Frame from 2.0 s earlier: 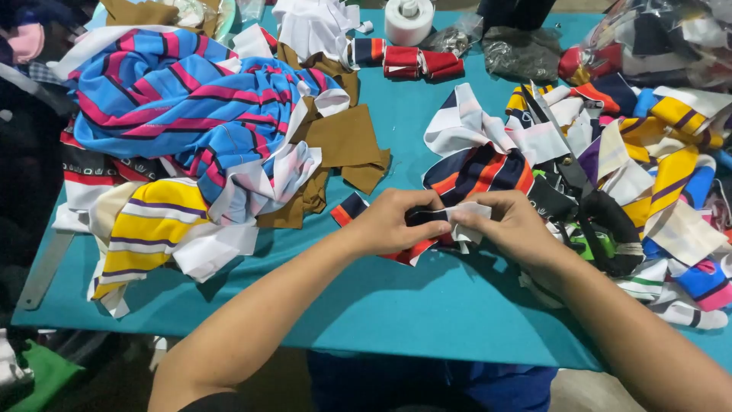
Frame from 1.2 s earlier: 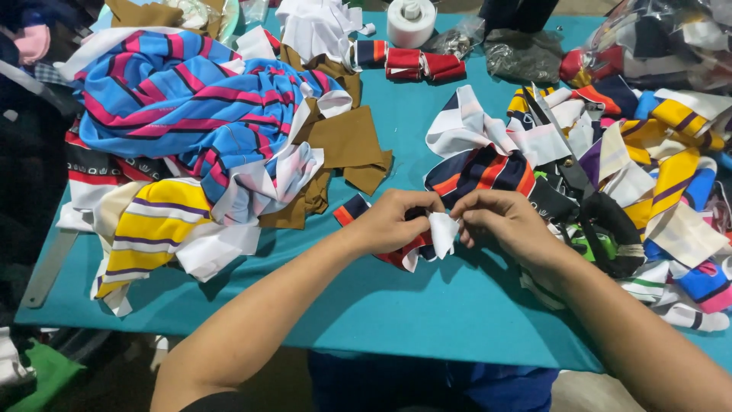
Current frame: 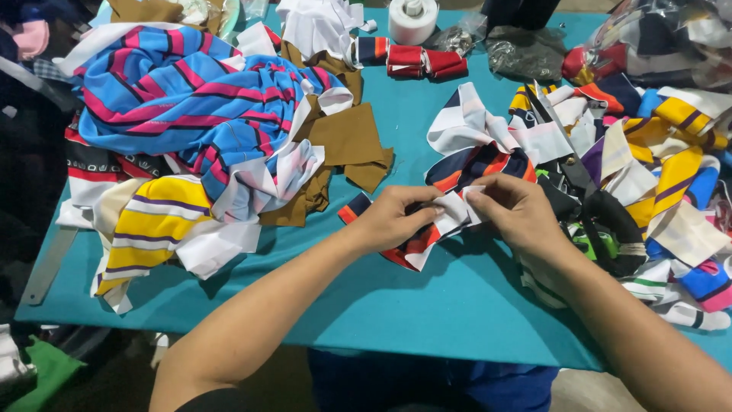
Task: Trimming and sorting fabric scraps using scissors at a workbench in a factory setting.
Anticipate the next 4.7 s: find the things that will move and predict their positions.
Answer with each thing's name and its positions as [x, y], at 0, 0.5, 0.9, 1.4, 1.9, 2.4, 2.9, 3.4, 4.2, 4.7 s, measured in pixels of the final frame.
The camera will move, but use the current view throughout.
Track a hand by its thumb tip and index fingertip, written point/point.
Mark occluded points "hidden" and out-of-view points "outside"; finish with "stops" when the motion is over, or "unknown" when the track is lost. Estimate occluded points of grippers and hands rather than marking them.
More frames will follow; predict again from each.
navy and orange striped fabric strip: [426, 231] [423, 235] [423, 235] [449, 216] [447, 195] [447, 190] [476, 191] [478, 198] [484, 189] [475, 189]
left hand: [439, 208]/[451, 210] [446, 215]/[454, 205] [454, 216]/[449, 203] [440, 213]/[436, 217] [410, 204]/[425, 174] [388, 190]/[403, 178] [401, 215]/[420, 195] [408, 220]/[409, 205] [410, 215]/[402, 208] [414, 197]/[404, 193]
right hand: [467, 195]/[466, 192] [461, 202]/[453, 207] [447, 229]/[447, 214] [522, 170]/[510, 168] [542, 171]/[522, 169] [527, 166]/[539, 151] [570, 166]/[593, 150] [577, 156]/[581, 151] [583, 157]/[580, 152] [557, 159]/[568, 132]

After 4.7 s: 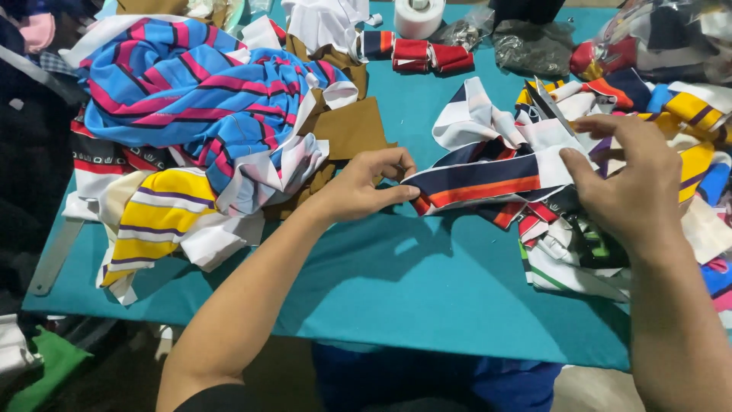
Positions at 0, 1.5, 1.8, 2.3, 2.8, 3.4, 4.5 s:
navy and orange striped fabric strip: [480, 182] [508, 200] [502, 185] [479, 220] [439, 198] [435, 198] [440, 214]
left hand: [419, 190]/[409, 186] [504, 182]/[546, 149] [500, 217]/[480, 173] [475, 197]/[471, 173] [383, 127]/[403, 154] [439, 242]/[452, 229] [459, 240]/[467, 196]
right hand: [564, 152]/[576, 125] [484, 229]/[490, 238] [485, 205]/[486, 179] [476, 204]/[472, 192] [452, 232]/[454, 226] [475, 216]/[467, 216] [452, 229]/[436, 229]

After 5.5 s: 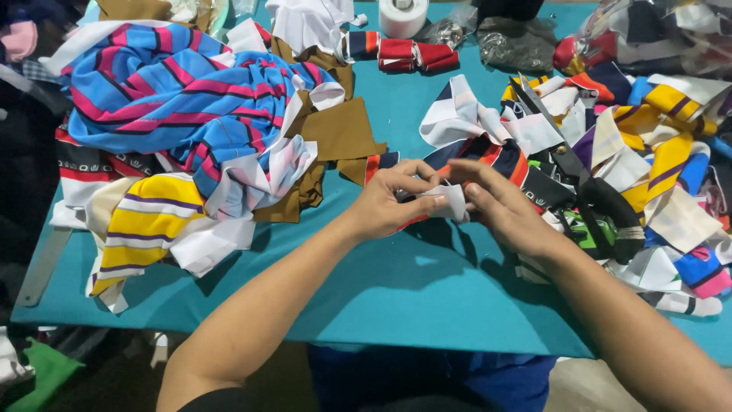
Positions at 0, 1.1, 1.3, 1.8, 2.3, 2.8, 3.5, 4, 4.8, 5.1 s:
navy and orange striped fabric strip: [429, 203] [432, 202] [430, 203] [433, 200] [434, 205] [458, 182] [439, 188] [445, 199] [452, 202] [446, 195]
left hand: [443, 201]/[448, 196] [451, 195]/[438, 202] [453, 202]/[441, 201] [451, 200]/[432, 203] [446, 203]/[440, 199] [438, 202]/[441, 184] [352, 196]/[369, 158] [360, 220]/[373, 192] [424, 163]/[425, 154] [434, 187]/[438, 169]
right hand: [468, 187]/[447, 163] [459, 185]/[457, 183] [462, 184]/[459, 183] [440, 216]/[442, 200] [451, 209]/[437, 198] [524, 163]/[512, 162] [540, 187]/[536, 190] [539, 182]/[542, 175] [485, 153]/[477, 138] [448, 177]/[449, 157]

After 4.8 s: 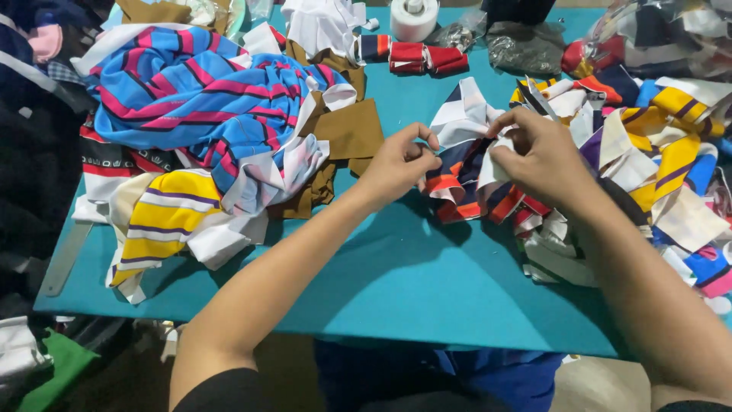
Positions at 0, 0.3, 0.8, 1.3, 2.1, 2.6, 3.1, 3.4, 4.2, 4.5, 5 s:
navy and orange striped fabric strip: [463, 200] [457, 194] [452, 192] [454, 194] [450, 186] [459, 184] [465, 199] [471, 193] stops
left hand: [435, 162]/[437, 152] [445, 186]/[449, 168] [429, 171]/[444, 156] [448, 185]/[449, 167] [426, 188]/[434, 178] [435, 194]/[439, 178] [438, 207]/[452, 193] [446, 205]/[451, 182] [450, 198]/[421, 222] [444, 202]/[438, 191] [439, 204]/[435, 191]
right hand: [496, 152]/[489, 137] [459, 176]/[461, 156] [451, 181]/[455, 162] [441, 188]/[449, 167] [484, 194]/[472, 180] [483, 189]/[473, 179] [491, 184]/[492, 189] [497, 182]/[496, 180] [506, 176]/[506, 177] stops

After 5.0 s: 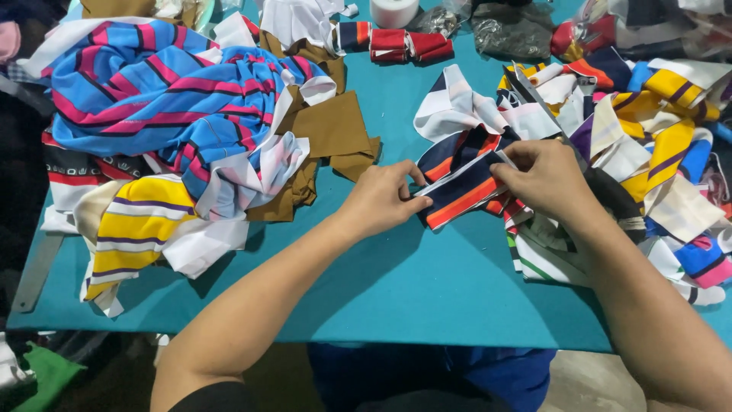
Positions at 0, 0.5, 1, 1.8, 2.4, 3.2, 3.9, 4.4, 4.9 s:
navy and orange striped fabric strip: [461, 191] [461, 190] [464, 189] [469, 189] [447, 201] [454, 200] [443, 187] stops
left hand: [426, 201]/[421, 187] [423, 201]/[420, 196] [434, 202]/[433, 184] [430, 205]/[430, 196] [431, 188]/[444, 179] [431, 208]/[445, 204] [423, 176]/[445, 163] [442, 194]/[443, 148] [435, 180]/[445, 169]
right hand: [494, 168]/[491, 165] [492, 168]/[491, 167] [495, 166]/[493, 167] [508, 163]/[506, 157] [458, 194]/[459, 185] [469, 194]/[469, 188] [454, 190]/[453, 177] stops

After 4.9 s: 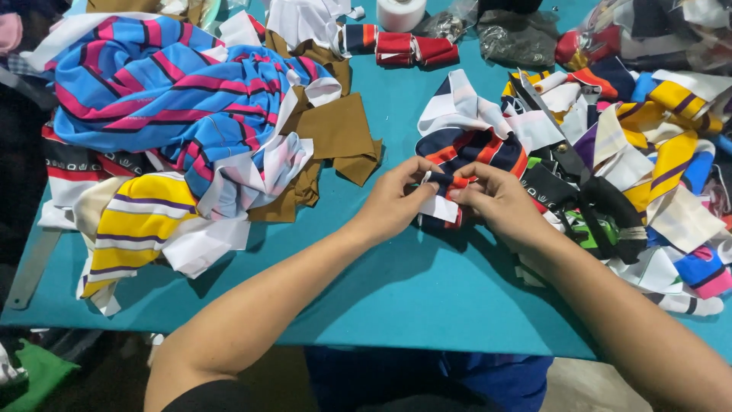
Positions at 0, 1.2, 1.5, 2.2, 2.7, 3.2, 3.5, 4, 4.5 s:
navy and orange striped fabric strip: [446, 195] [445, 188] [445, 188] [446, 186] [490, 155] [512, 126] [527, 125] [504, 135] [499, 143]
left hand: [435, 185]/[445, 175] [428, 192]/[435, 177] [432, 194]/[441, 182] [437, 195]/[443, 178] [490, 147]/[476, 156] [505, 108]/[484, 143] [504, 108]/[494, 148] [524, 131]/[502, 152] [525, 142]/[508, 155]
right hand: [451, 195]/[449, 184] [453, 187]/[448, 168] [447, 194]/[445, 176] [447, 200]/[442, 185] [486, 167]/[488, 151] [521, 131]/[517, 124] [538, 131]/[540, 120] outside [605, 144]/[602, 115]

